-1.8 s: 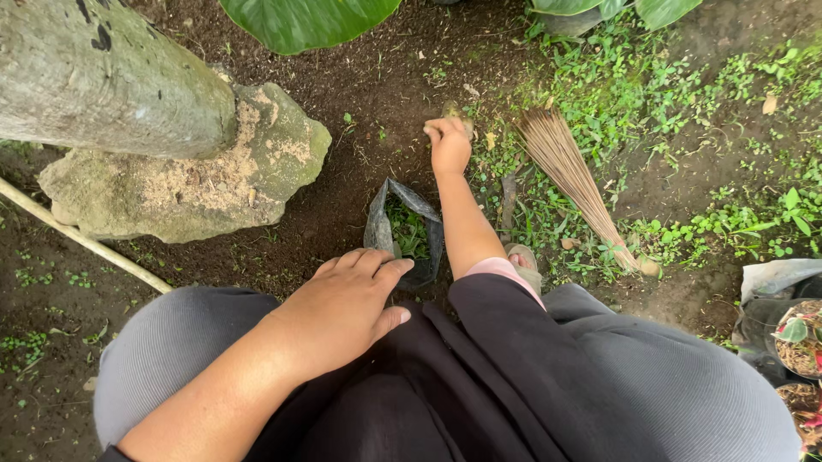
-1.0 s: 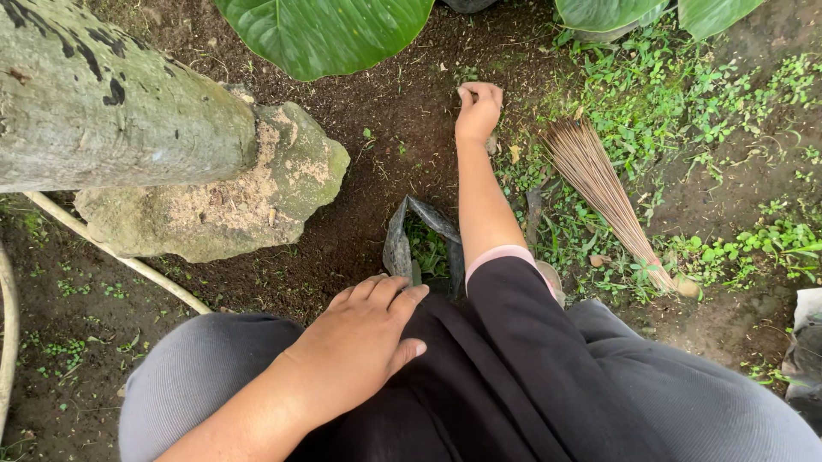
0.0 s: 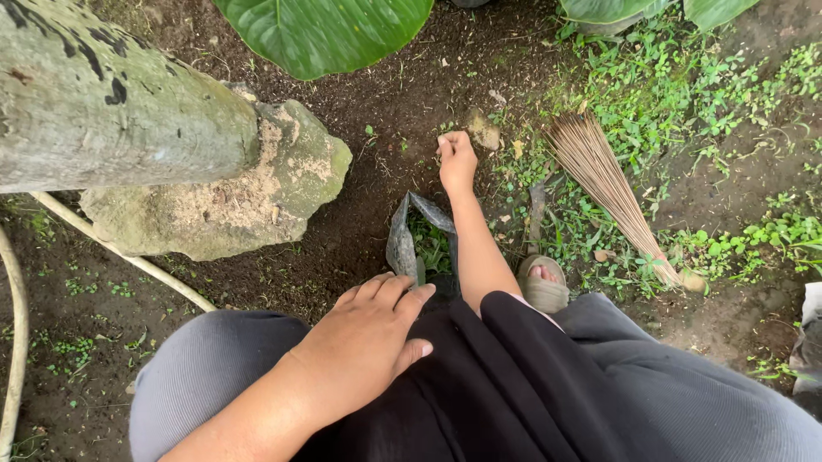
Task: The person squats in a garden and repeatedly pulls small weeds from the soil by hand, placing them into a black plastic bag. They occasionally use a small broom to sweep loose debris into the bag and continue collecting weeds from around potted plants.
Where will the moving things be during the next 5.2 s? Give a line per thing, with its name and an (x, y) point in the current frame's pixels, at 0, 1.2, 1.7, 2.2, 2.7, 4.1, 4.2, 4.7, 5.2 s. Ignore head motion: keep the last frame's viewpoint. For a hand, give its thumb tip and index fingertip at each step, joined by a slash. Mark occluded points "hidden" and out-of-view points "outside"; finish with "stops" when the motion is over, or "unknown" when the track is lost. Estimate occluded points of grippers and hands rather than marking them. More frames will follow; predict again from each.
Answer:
black plastic bag: (423, 240) (423, 240) (423, 240) (423, 240) (423, 240) (438, 238) (436, 240) (436, 270) (420, 270)
small tuft of weeds: hidden (395, 84) (369, 131) (407, 134) (381, 161) (430, 230) hidden hidden hidden
left hand: (427, 347)/(424, 286) (430, 350)/(428, 288) (431, 352)/(429, 286) (428, 355)/(426, 287) (428, 355)/(426, 290) (398, 366)/(391, 313) (410, 366)/(406, 316) (431, 296)/(434, 267) (390, 304)/(394, 268)
right hand: (442, 136)/(444, 139) (394, 87)/(397, 83) (371, 137)/(373, 131) (403, 151)/(404, 128) (382, 161)/(373, 152) (427, 260)/(414, 238) (424, 266)/(416, 247) (474, 277)/(475, 255) (482, 271)/(477, 261)

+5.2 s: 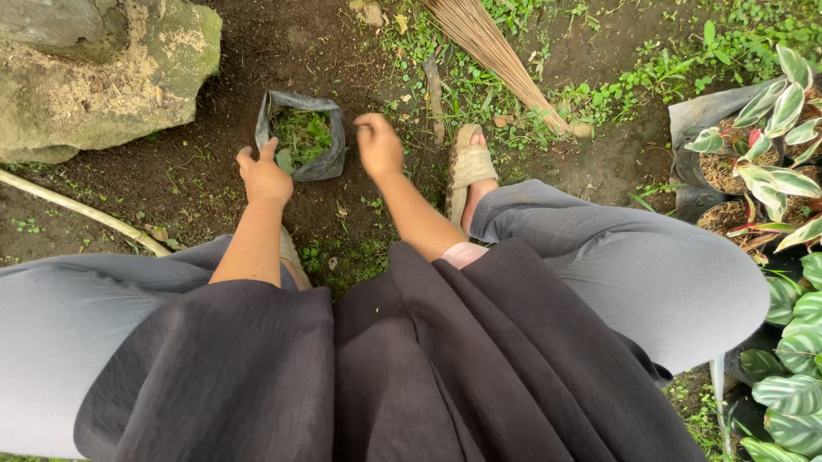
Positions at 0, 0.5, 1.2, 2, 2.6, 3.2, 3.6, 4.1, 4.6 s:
black plastic bag: (302, 135) (351, 132) stops
left hand: (278, 172)/(274, 136) (341, 206)/(335, 170) (409, 229)/(400, 192) (406, 223)/(395, 189) (398, 218)/(383, 190) (397, 211)/(380, 189) (400, 214)/(382, 188) (405, 211)/(388, 189) (405, 210)/(385, 190)
right hand: (363, 126)/(358, 119) (427, 153)/(426, 146) (416, 133)/(422, 120) (436, 144)/(438, 126) (426, 217)/(411, 200) (383, 208)/(374, 192) (428, 174)/(429, 170) (439, 183)/(436, 181) (431, 247)/(423, 240)

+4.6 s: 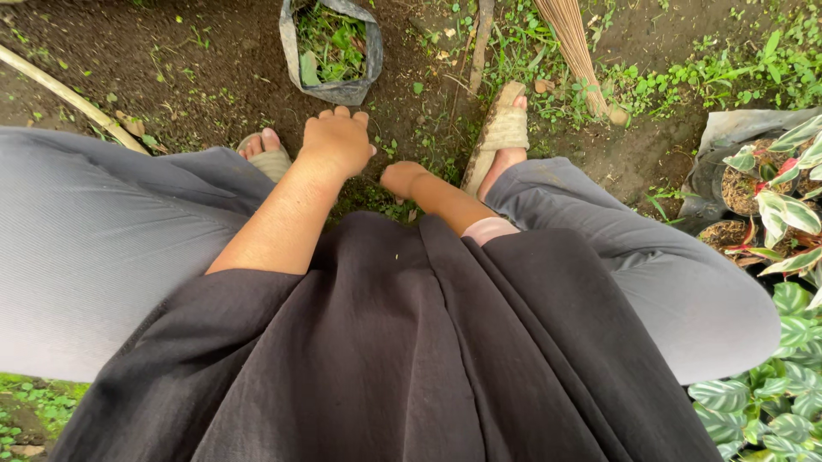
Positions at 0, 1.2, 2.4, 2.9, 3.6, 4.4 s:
black plastic bag: (331, 47) (306, 46) outside outside outside outside
handful of leafy weeds: hidden hidden hidden hidden (528, 27) (536, 73)
left hand: (372, 149)/(355, 121) (381, 122)/(381, 91) outside outside (421, 4)/outside (394, 105)/(400, 72)
right hand: (396, 198)/(389, 189) outside (573, 62)/(598, 26) (545, 21)/(553, 17) (527, 26)/(527, 32) (541, 68)/(535, 65)

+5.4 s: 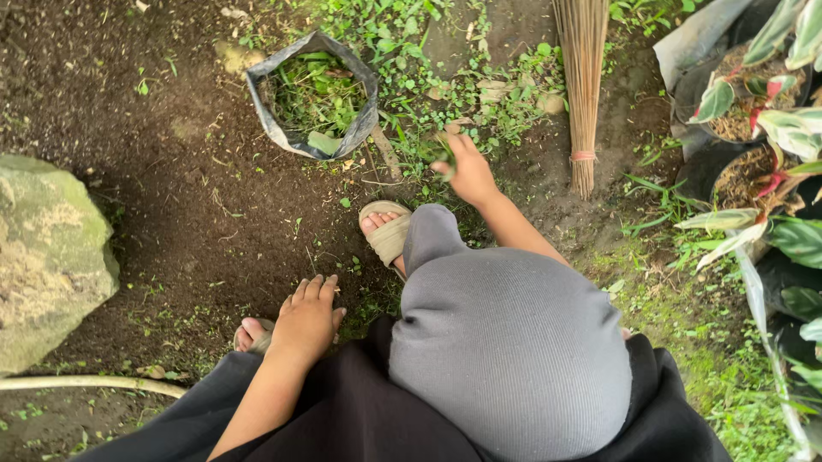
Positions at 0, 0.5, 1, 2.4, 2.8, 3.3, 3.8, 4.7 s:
handful of leafy weeds: (443, 151) (423, 182) (406, 126) (445, 71) (330, 48) (359, 109) stops
right hand: (436, 165)/(444, 137) (428, 183)/(424, 175) (405, 144)/(412, 117) (434, 79)/(436, 61) (311, 56)/(296, 41) (431, 9)/outside outside (368, 4)/outside

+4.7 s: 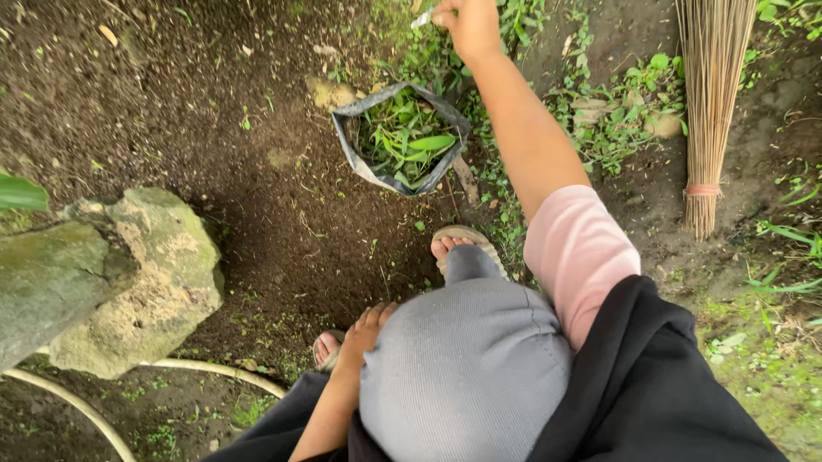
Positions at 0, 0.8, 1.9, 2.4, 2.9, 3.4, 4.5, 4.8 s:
black plastic bag: (401, 139) (401, 139) (412, 123) (422, 125) (426, 102) (407, 98) (396, 118) (397, 114)
handful of leafy weeds: (437, 23) (452, 74) (398, 121) hidden hidden hidden hidden hidden
handful of leafy weeds: hidden hidden hidden (498, 74) (489, 64) (522, 1) (480, 0) (470, 38)
left hand: (389, 330)/(393, 303) (386, 328)/(393, 301) (382, 84)/(376, 37) (382, 82)/(407, 55) (390, 90)/(405, 66) (420, 113)/(396, 63) (394, 141)/(409, 96) (395, 138)/(410, 96)
right hand: (438, 19)/(439, 11) (448, 69)/(449, 62) (402, 138)/(403, 123) (495, 77)/(493, 62) (484, 73)/(477, 59) (523, 11)/outside outside (468, 43)/(468, 33)

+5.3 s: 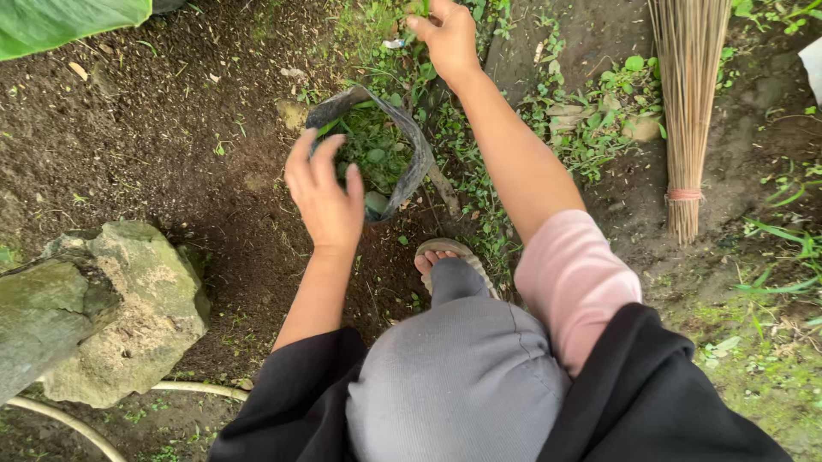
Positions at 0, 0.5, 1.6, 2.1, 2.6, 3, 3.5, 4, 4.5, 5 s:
black plastic bag: (369, 151) (357, 165) (301, 194) stops
handful of leafy weeds: (417, 15) (352, 170) hidden hidden hidden hidden hidden hidden hidden hidden
handful of leafy weeds: hidden hidden (565, 194) (569, 166) (494, 204) (501, 183) (463, 230) (430, 182) (498, 162) (459, 159)
left hand: (353, 169)/(337, 138) (320, 188)/(317, 168) (289, 159)/(246, 119) (337, 176)/(333, 138) (451, 242)/(448, 205) (443, 250)/(444, 220) (441, 249)/(440, 221) (437, 249)/(435, 224) stops
right hand: (409, 19)/(411, 2) (386, 170)/(375, 163) (577, 185)/(577, 180) (561, 167)/(575, 161) (493, 228)/(488, 187) (509, 165)/(497, 169) (462, 225)/(462, 226) (424, 178)/(425, 171) (490, 174)/(500, 147) (464, 173)/(460, 154)

